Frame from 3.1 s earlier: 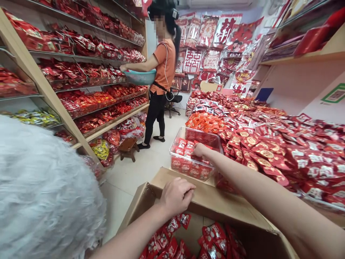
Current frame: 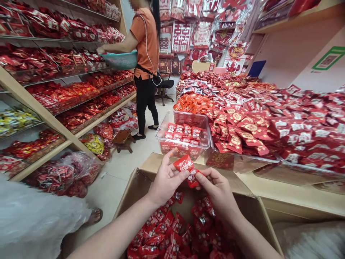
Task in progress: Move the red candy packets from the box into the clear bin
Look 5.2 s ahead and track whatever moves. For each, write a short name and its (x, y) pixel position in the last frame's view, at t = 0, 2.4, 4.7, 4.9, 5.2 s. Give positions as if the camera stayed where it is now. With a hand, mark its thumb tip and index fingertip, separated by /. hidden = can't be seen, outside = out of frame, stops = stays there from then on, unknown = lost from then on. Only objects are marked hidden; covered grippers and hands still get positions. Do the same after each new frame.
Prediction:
red candy packet: hidden hidden hidden (176, 221) (186, 184)
left hand: (190, 172)/(179, 151) (180, 146)/(186, 137) (182, 173)/(185, 168) (182, 174)/(186, 169) (190, 173)/(189, 163)
right hand: (197, 176)/(197, 178) (188, 133)/(191, 131) unknown

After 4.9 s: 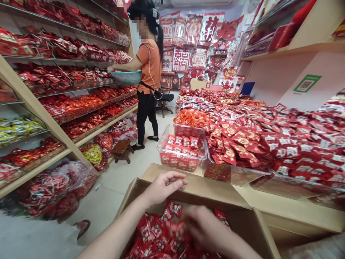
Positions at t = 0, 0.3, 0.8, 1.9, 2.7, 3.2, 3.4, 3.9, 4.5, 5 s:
red candy packet: (176, 230) (185, 193) (189, 183) (193, 184) (194, 185) (196, 141) hidden hidden hidden hidden
left hand: (182, 182)/(186, 177) (189, 181)/(188, 173) (189, 177)/(188, 168) (200, 192)/(196, 182) (198, 192)/(195, 175) (198, 148)/(199, 138) (199, 150)/(199, 141) (200, 136)/(197, 137) (196, 144)/(195, 141) (194, 148)/(195, 141)
right hand: (186, 216)/(184, 219) (196, 186)/(195, 186) (201, 199)/(196, 194) (202, 190)/(198, 188) (201, 191)/(199, 190) (197, 193)/(197, 202) (197, 194)/(197, 203) (192, 200)/(192, 209) (190, 206)/(191, 215) (189, 216)/(188, 221)

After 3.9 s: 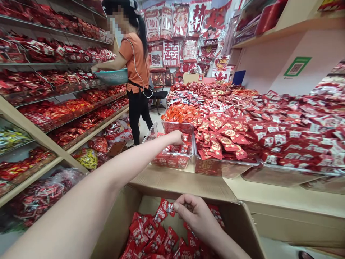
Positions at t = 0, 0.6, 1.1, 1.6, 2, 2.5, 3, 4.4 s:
left hand: (187, 134)/(185, 135) (185, 142)/(184, 139) (184, 146)/(185, 139) (183, 145)/(184, 134) (181, 144)/(183, 134) (175, 149)/(179, 137) (179, 147)/(180, 141) (175, 121)/(174, 122)
right hand: (174, 204)/(176, 212) (173, 210)/(175, 219) (174, 221)/(173, 226) (174, 227)/(174, 232) (174, 230)/(174, 235) (174, 233)/(175, 236) (175, 237)/(177, 239) (176, 238)/(176, 236)

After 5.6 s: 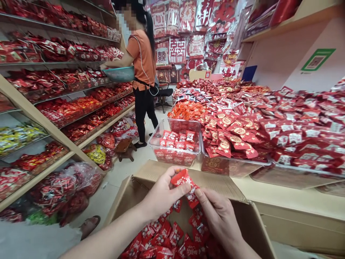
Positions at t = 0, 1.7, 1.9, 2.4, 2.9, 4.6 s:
left hand: (190, 181)/(187, 171) (177, 132)/(176, 130) (177, 133)/(176, 131) (184, 137)/(183, 134) (191, 139)/(192, 132) (159, 193)/(165, 186)
right hand: (197, 194)/(192, 200) (185, 211)/(181, 217) (185, 213)/(181, 219) (185, 218)/(185, 224) (186, 225)/(189, 227) unknown

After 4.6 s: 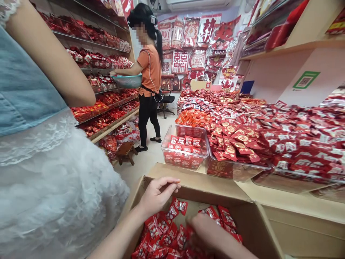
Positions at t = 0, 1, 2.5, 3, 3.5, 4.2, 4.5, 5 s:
red candy packet: hidden (202, 177) (186, 176) (181, 132) (174, 139) hidden hidden hidden
left hand: (177, 187)/(181, 182) (203, 182)/(207, 177) (192, 174)/(195, 175) (178, 166)/(178, 164) (178, 175)/(181, 174) stops

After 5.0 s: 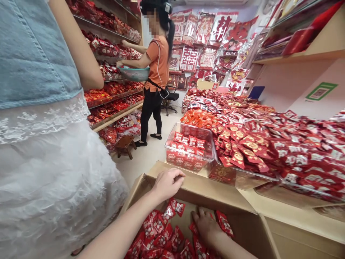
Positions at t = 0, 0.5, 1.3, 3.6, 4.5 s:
red candy packet: hidden (187, 232) (202, 184) (186, 136) hidden
left hand: (182, 179)/(186, 178) (184, 177)/(186, 177) (201, 177)/(204, 180) (186, 133)/(186, 130) (183, 139)/(185, 137)
right hand: (204, 227)/(193, 214) (194, 246)/(190, 230) (211, 179)/(205, 183) (187, 129)/(188, 130) (184, 138)/(184, 140)

